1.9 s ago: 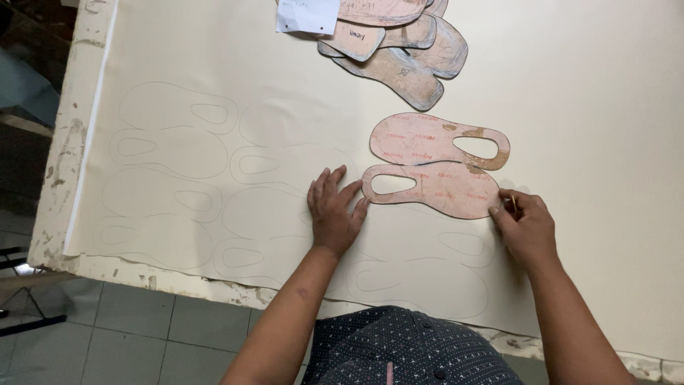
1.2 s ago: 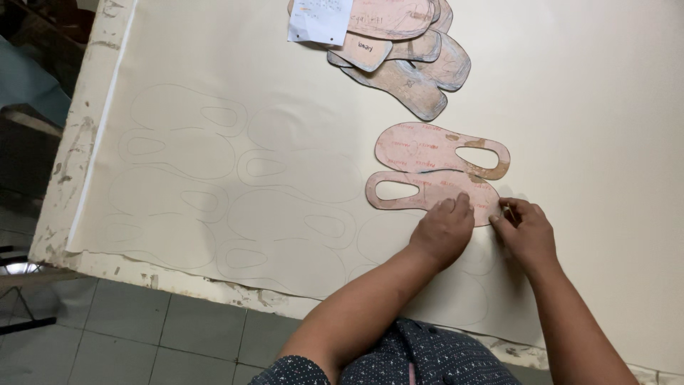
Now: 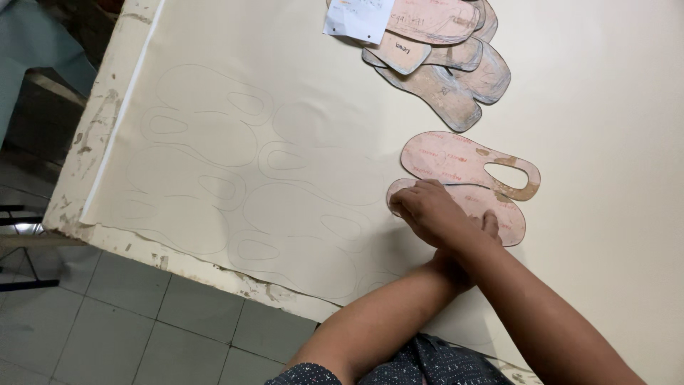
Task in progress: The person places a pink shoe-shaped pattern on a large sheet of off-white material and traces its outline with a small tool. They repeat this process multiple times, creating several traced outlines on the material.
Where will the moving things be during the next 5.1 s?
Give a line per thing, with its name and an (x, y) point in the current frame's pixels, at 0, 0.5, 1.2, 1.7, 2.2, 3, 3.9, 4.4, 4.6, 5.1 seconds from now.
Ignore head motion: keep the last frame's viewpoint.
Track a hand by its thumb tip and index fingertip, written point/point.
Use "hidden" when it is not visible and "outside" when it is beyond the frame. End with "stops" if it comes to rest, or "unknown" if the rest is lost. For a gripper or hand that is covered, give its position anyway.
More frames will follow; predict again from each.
small thin yellow tracing pen: (395, 209) (431, 176) (411, 141) (520, 151) (541, 196) (520, 247) (529, 219) (466, 183) stops
left hand: (496, 251)/(495, 225) (494, 244)/(500, 223) (496, 248)/(504, 219) (485, 250)/(488, 234) (484, 246)/(487, 233) (503, 217)/(488, 223) (484, 234)/(491, 225) (477, 231)/(480, 227) (479, 231)/(482, 224) (481, 231)/(483, 222)
right hand: (397, 209)/(398, 207) (431, 177)/(433, 179) (409, 138)/(411, 136) (519, 147)/(521, 148) (535, 198)/(536, 195) (514, 246)/(517, 246) (533, 214)/(523, 213) (468, 181)/(463, 178) stops

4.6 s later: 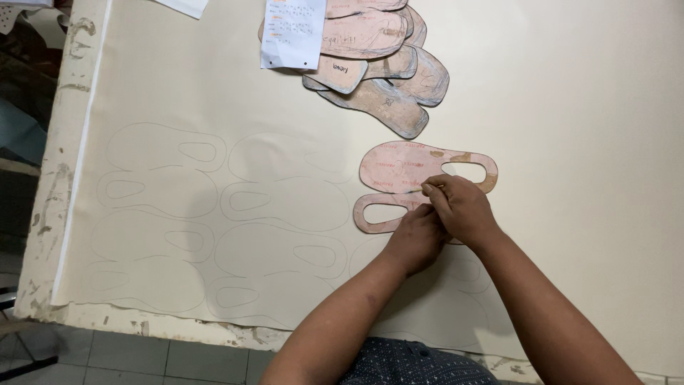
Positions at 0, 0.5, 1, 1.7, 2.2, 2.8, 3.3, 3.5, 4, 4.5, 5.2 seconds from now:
small thin yellow tracing pen: (432, 187) (431, 188) (466, 182) (473, 156) (500, 171) (457, 154) (424, 204) (421, 206) (375, 221) (380, 197) (504, 208)
left hand: (450, 232)/(452, 225) (452, 232)/(452, 223) (449, 234)/(458, 224) (441, 224)/(463, 196) (446, 237)/(462, 194) (442, 222)/(463, 196) (451, 247)/(453, 228) (450, 245)/(451, 220) (459, 237)/(457, 213) (455, 240)/(457, 219) (446, 244)/(454, 219)
right hand: (429, 186)/(427, 185) (424, 187)/(426, 186) (464, 185)/(467, 185) (469, 159)/(471, 155) (493, 171)/(496, 173) (454, 158)/(455, 157) (418, 206)/(418, 201) (414, 209)/(413, 203) (372, 225)/(379, 225) (376, 202)/(378, 199) (494, 201)/(502, 195)

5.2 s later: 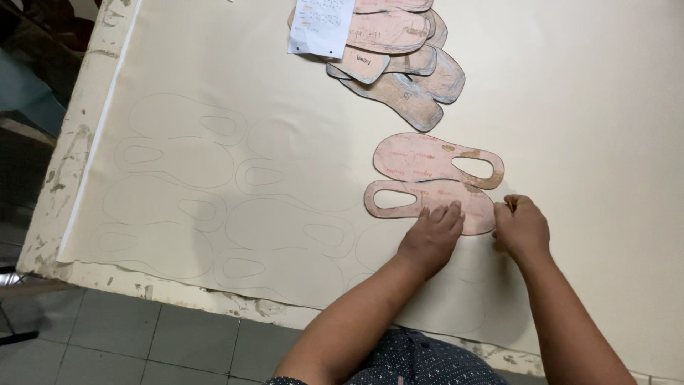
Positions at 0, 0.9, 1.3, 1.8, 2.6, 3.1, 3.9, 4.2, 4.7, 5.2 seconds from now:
pink double shoe-shaped pattern: (435, 182) (576, 306) (574, 309) (566, 302) (567, 305) (566, 304) outside (615, 324) (591, 298) (573, 302)
small thin yellow tracing pen: (509, 205) (655, 355) (646, 351) (640, 348) (645, 355) (642, 353) hidden hidden hidden (660, 354)
left hand: (451, 235)/(460, 212) (479, 328)/(473, 297) (489, 337)/(486, 310) (487, 332)/(482, 311) (485, 331)/(467, 306) (486, 334)/(470, 310) (489, 333)/(483, 311) (489, 333)/(483, 310) (483, 328)/(489, 299) (494, 334)/(476, 297)
right hand: (500, 198)/(508, 194) (634, 362)/(638, 338) (621, 351)/(629, 344) (625, 356)/(627, 328) (627, 361)/(628, 335) (626, 360)/(628, 334) outside (531, 333)/(533, 317) (630, 350)/(672, 348) (629, 356)/(646, 342)

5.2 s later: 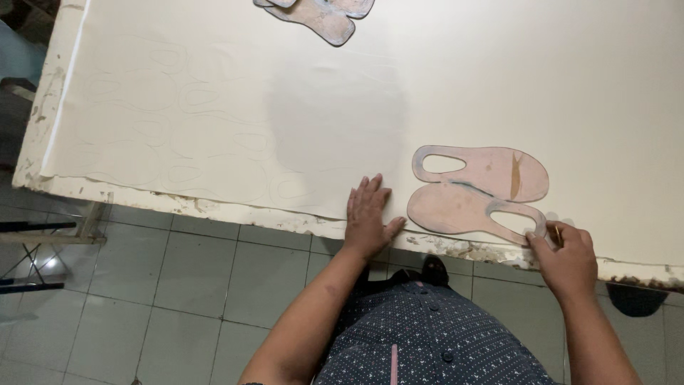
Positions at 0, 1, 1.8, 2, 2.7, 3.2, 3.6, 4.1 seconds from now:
pink double shoe-shaped pattern: (480, 192) (464, 192) stops
small thin yellow tracing pen: (557, 232) (543, 237) stops
left hand: (402, 220)/(389, 191) (396, 222)/(394, 202) (395, 220)/(385, 198) (395, 220)/(387, 201) (397, 220)/(396, 205) stops
right hand: (529, 236)/(550, 226) (527, 239)/(533, 226) stops

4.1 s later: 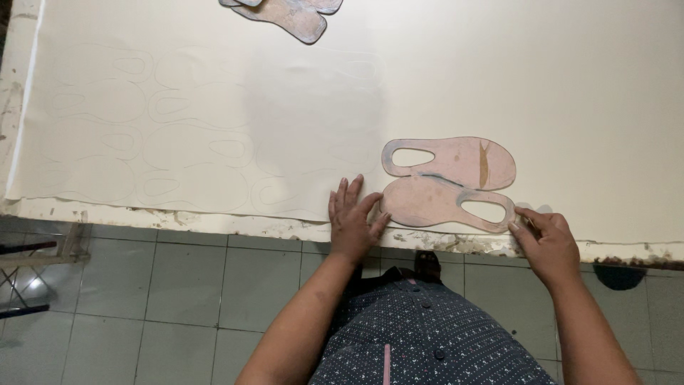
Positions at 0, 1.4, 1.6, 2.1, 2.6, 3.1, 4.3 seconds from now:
small thin yellow tracing pen: (526, 222) (388, 195) (389, 188) (415, 172) (393, 137) (473, 130) (520, 195)
left hand: (389, 215)/(380, 196) (450, 246)/(455, 223) (448, 246)/(452, 232) (443, 226)/(440, 209) (432, 228)/(438, 218) (440, 222)/(444, 212) (440, 227)/(453, 204)
right hand: (511, 226)/(518, 211) (378, 201)/(381, 200) (381, 192)/(384, 190) (409, 173)/(410, 171) (385, 140)/(387, 138) (460, 133)/(462, 131) (508, 193)/(507, 191)

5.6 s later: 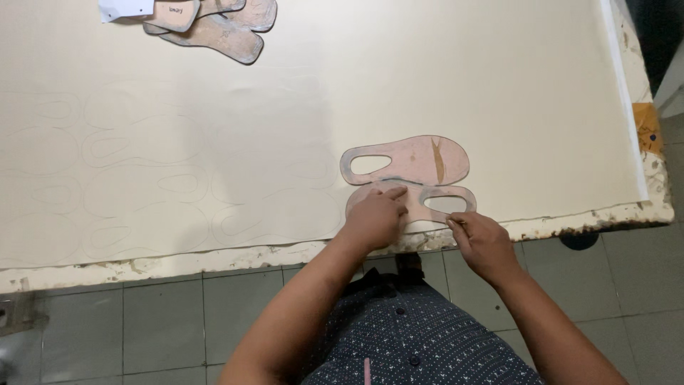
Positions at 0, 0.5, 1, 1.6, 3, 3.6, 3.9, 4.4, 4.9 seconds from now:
small thin yellow tracing pen: (458, 221) (383, 232) (368, 234) (404, 176) (483, 201) (436, 203) (449, 194) (469, 181) (403, 151)
left hand: (400, 221)/(402, 217) (406, 186)/(401, 199) (406, 192)/(403, 195) (402, 239)/(397, 230) (407, 213)/(436, 195) (411, 208)/(413, 205) (411, 210)/(412, 204) (399, 212)/(397, 191) (394, 208)/(385, 186)
right hand: (450, 223)/(451, 218) (384, 238)/(381, 230) (362, 237)/(361, 231) (401, 177)/(398, 174) (478, 203)/(479, 200) (433, 204)/(433, 201) (443, 195)/(442, 193) (465, 181)/(462, 180) (397, 153)/(398, 153)

